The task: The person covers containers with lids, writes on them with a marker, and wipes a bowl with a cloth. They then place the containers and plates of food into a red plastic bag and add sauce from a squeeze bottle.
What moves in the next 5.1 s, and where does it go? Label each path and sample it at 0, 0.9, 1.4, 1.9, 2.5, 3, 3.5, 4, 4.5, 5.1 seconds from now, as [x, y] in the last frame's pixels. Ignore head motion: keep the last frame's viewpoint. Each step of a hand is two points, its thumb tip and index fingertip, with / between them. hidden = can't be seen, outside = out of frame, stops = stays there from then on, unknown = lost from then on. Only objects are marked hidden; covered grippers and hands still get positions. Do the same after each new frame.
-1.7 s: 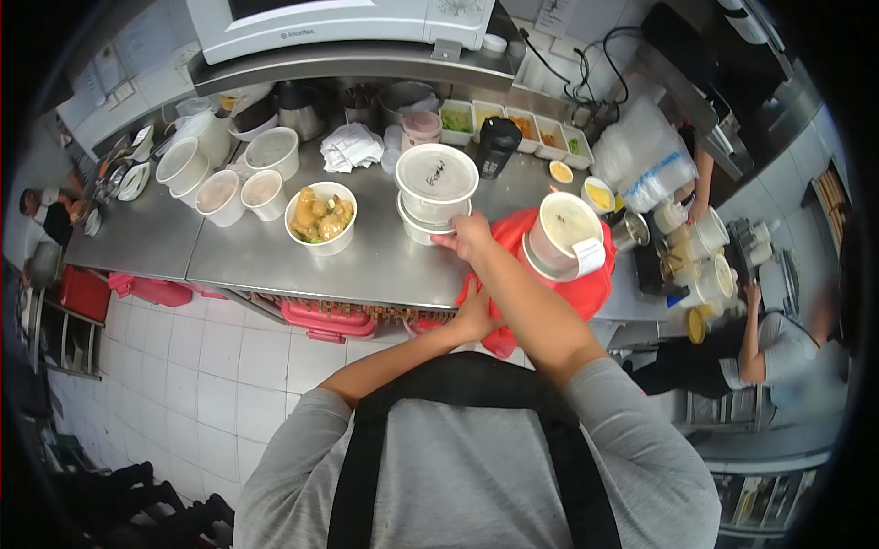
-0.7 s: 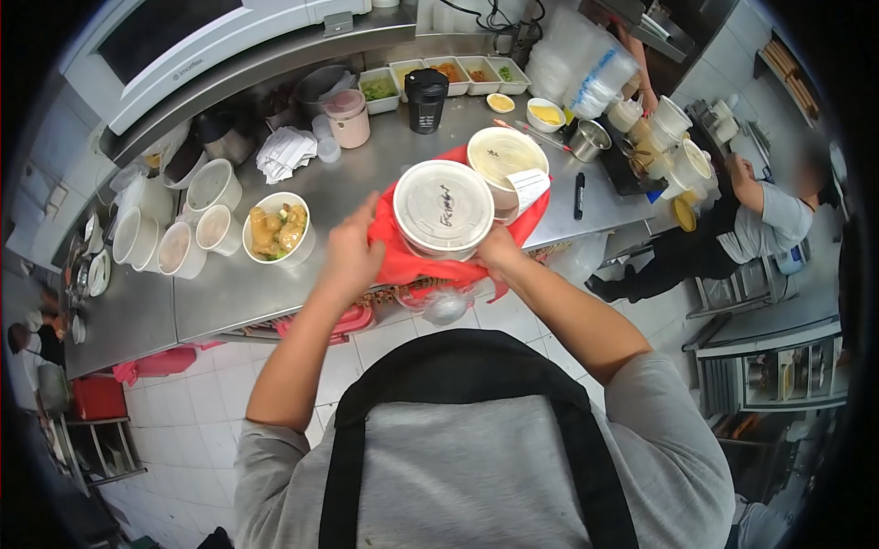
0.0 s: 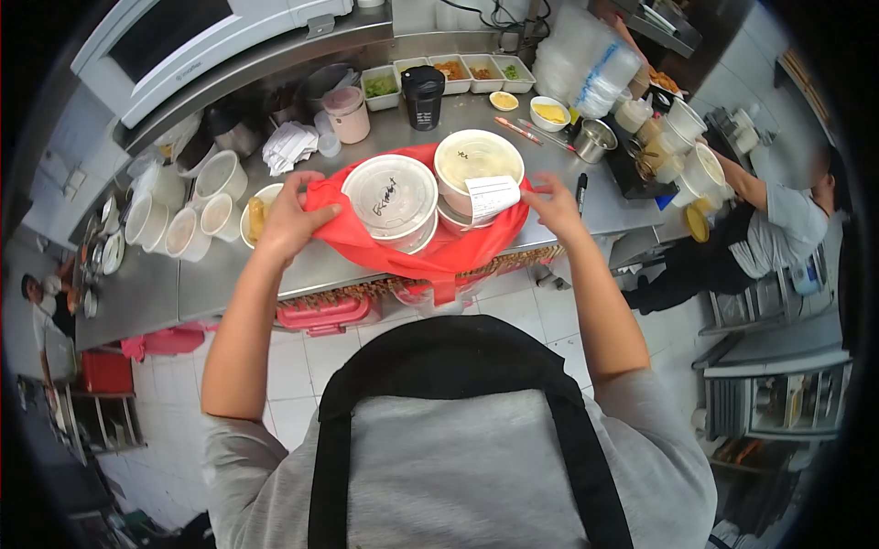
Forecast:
red carrier bag: [426, 253] [443, 133] [467, 131] [460, 116] [532, 107] [569, 95] [613, 120] [625, 117] [614, 122] [614, 122]
black marker: [581, 189] [581, 189] [581, 189] [581, 189] [540, 139] [594, 189] [635, 244] [529, 202] [515, 153] [484, 149]
orange patterned pen: [519, 130] [519, 130] [519, 130] [519, 130] [499, 129] [574, 174] [619, 234] [507, 185] [502, 159] [494, 137]
black lidded tumbler: [423, 96] [423, 96] [423, 96] [423, 96] [423, 96] hidden hidden hidden [425, 85] [386, 118]
left hand: [335, 199]/[319, 176] [212, 18]/[212, 5] outside outside outside outside [706, 11]/[699, 9] [699, 32]/outside [446, 99]/[401, 67] [390, 130]/[346, 101]
right hand: [529, 189]/[534, 188] [545, 153]/[515, 116] outside [616, 28]/[613, 34] [530, 131]/[529, 121] [599, 196]/[602, 192] [633, 247]/[629, 240] [534, 205]/[532, 186] [510, 161]/[516, 137] [478, 152]/[478, 129]

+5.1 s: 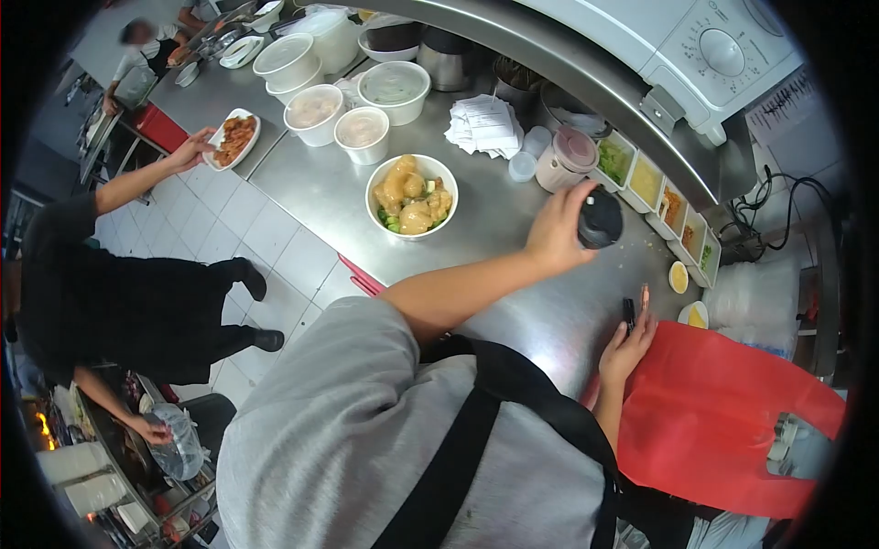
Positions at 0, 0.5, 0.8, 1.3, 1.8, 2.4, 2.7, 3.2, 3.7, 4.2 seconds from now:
black marker: [629, 313] [636, 331] stops
black lidded tumbler: [597, 220] [562, 211] stops
square white plate of fried meat: [232, 139] [232, 139] [232, 139] [244, 129] [429, 303] [630, 533] [687, 531] [738, 466] [707, 477] [720, 511]
left hand: [593, 247]/[590, 181] [371, 189]/[348, 171] [243, 166]/[245, 169] [224, 153]/[230, 152] [360, 250]/[385, 230] [609, 482]/[607, 464] [586, 438]/[576, 435] [529, 441]/[513, 450] [555, 463]/[535, 465] [487, 461]/[478, 457]
right hand: [625, 325]/[646, 309] [580, 288]/[582, 279] [372, 133]/[367, 126] [289, 97]/[291, 95] [494, 279]/[486, 258] outside outside [732, 487]/[735, 478] [710, 496]/[706, 490] [752, 535]/[756, 531]

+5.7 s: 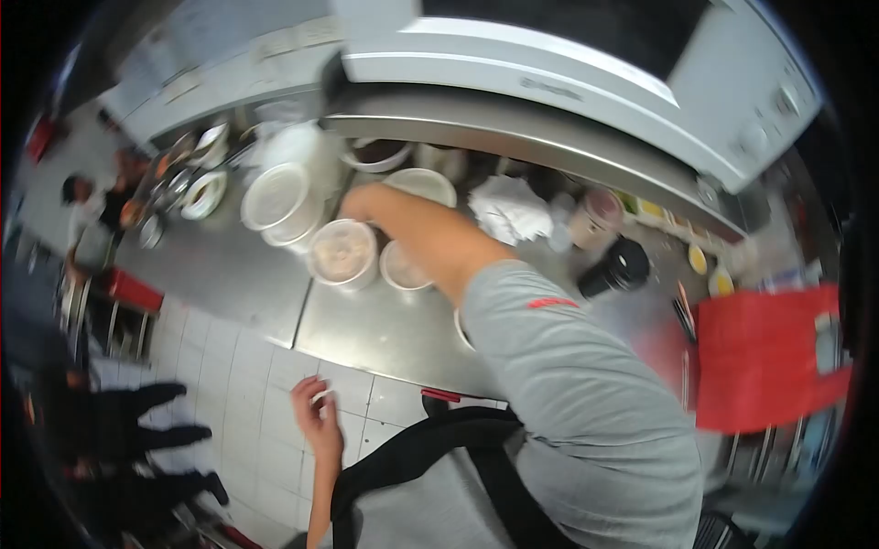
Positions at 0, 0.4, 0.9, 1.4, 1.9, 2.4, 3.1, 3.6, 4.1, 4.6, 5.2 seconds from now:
black marker: [684, 323] [684, 323] [689, 325] [644, 352] [634, 363] [634, 370] [602, 401] [536, 452] [459, 531] [513, 486] [625, 357]
orange patterned pen: [684, 302] [684, 302] [682, 294] [639, 346] hidden hidden hidden hidden hidden hidden hidden
white wiping cloth: hidden [547, 219] [761, 354] [715, 279] [702, 249] [692, 254] [679, 276] [662, 338] [642, 429] [685, 440] [719, 347]
left hand: [330, 396]/[325, 385] [344, 340]/[315, 305] [684, 335]/[707, 320] [645, 346]/[655, 338] [633, 358]/[642, 348] [625, 368]/[640, 357] [591, 402]/[608, 388] [521, 466]/[537, 453] [451, 544]/[459, 536] [500, 502]/[518, 489] [609, 355]/[621, 346]
right hand: [348, 229]/[350, 218] [482, 244]/[481, 190] [736, 347]/[745, 332] [678, 280]/[685, 270] [680, 257]/[680, 242] [679, 261]/[674, 244] [666, 275]/[657, 258] [639, 328]/[628, 313] [618, 369]/[609, 352] [651, 393]/[640, 378] [727, 334]/[728, 315]

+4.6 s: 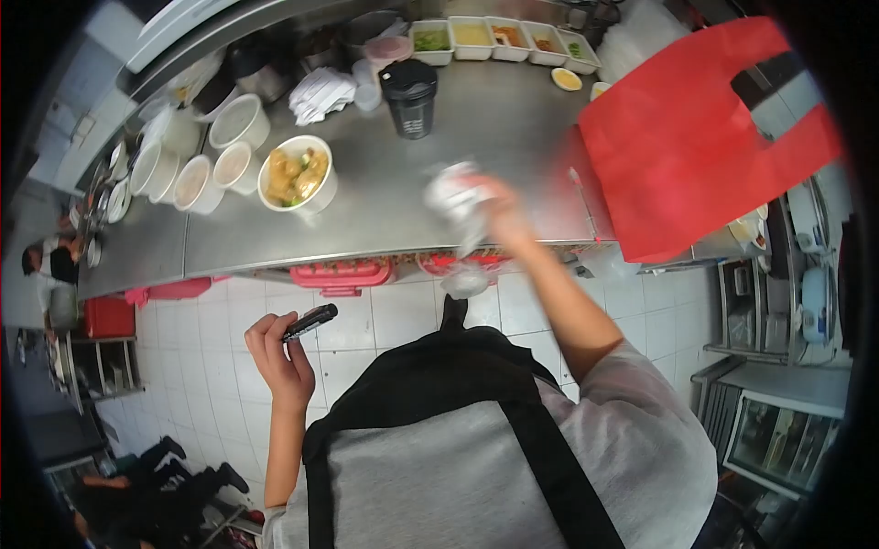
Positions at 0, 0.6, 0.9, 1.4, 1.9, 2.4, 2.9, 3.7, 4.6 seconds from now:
black marker: [309, 323] [469, 180] [448, 180] stops
white wiping cloth: [459, 199] [562, 117] [520, 95] [508, 115] [313, 186] [268, 219] [329, 185] [279, 180] [310, 185]
white paper bowl of food with broccoli: [297, 174] [297, 174] [297, 174] [296, 180] [217, 255] [231, 189] [283, 181] [291, 268] [688, 315]
left hand: [291, 340]/[291, 316] [443, 181]/[456, 169] [394, 192]/[383, 168] [261, 196]/[266, 205] [202, 277]/[215, 265] [223, 220]/[239, 208] [270, 212]/[297, 199] [245, 305]/[282, 270] [688, 316]/[682, 305]
right hand: [477, 193]/[459, 182] [574, 104]/[565, 84] [530, 81]/[523, 66] [510, 115]/[513, 101] [307, 190]/[302, 171] [258, 213]/[265, 176] [330, 169]/[329, 147] [289, 161]/[295, 138] [746, 265]/[742, 260]

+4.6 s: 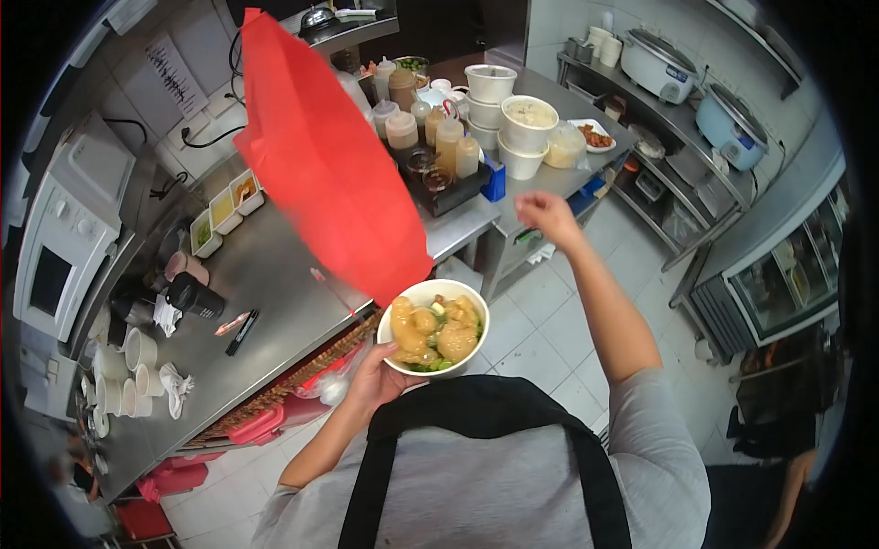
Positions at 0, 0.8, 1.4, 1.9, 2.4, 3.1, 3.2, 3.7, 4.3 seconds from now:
white paper bowl of food with broccoli: [434, 328] [460, 195] [461, 171] [459, 151] [427, 134] [433, 149] [439, 149] [458, 146] [342, 372]
squeeze bottle of dark sauce: [401, 135] [396, 131] [431, 58] outside outside [470, 96] [462, 97] [491, 83] [393, 94]
left hand: [391, 343]/[414, 325] [442, 211]/[442, 211] [455, 184]/[434, 185] [447, 161]/[434, 164] [416, 141]/[398, 150] [429, 156]/[402, 164] [434, 156]/[406, 164] [451, 160]/[440, 163] [347, 416]/[342, 407]
right hand: [513, 205]/[512, 203] [410, 133]/[390, 119] [429, 53]/[419, 18] outside outside [490, 96]/[450, 88] [483, 95]/[446, 86] [517, 95]/[465, 74] [392, 113]/[383, 72]

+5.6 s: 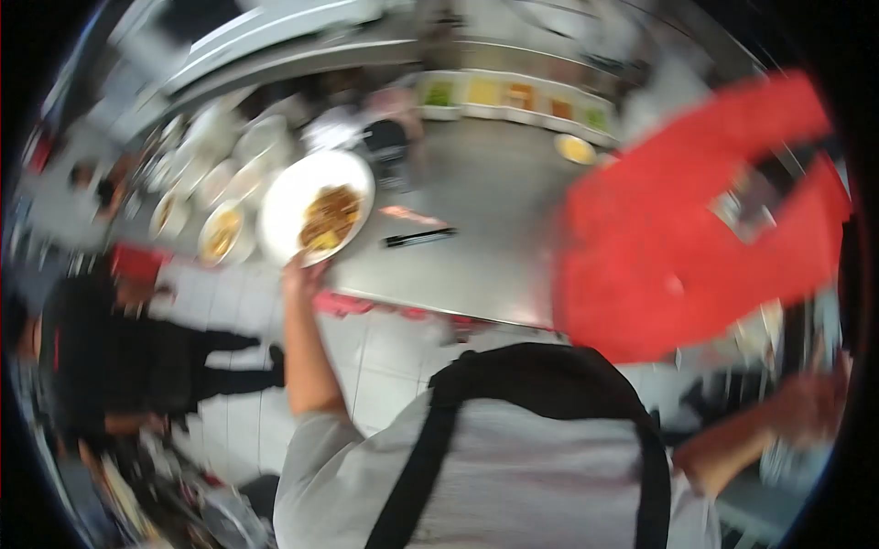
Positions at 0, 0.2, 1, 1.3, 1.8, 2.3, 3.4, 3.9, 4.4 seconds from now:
round white plate of rice and stew: [317, 207] [322, 228] [755, 420] [771, 380] [778, 275] [757, 266] [786, 303] hidden hidden
blue tape dispenser holding red scissors: [720, 312] [720, 312] [720, 312] [720, 312] [720, 312] [720, 312] [714, 330] [692, 421] [430, 444]
left hand: [302, 249]/[309, 248] [298, 277]/[298, 268] [705, 438]/[699, 408] [773, 392]/[765, 378] [752, 351]/[738, 343] [697, 423]/[683, 405] [643, 403]/[642, 400] [513, 430]/[517, 423] [309, 427]/[324, 423]
right hand: [824, 372]/[837, 325] [815, 421]/[836, 365] [781, 405]/[761, 390] [801, 395]/[791, 384] [799, 301]/[790, 294] [780, 287]/[772, 287] [707, 323]/[719, 322] [690, 437]/[699, 437] [474, 469]/[498, 454]

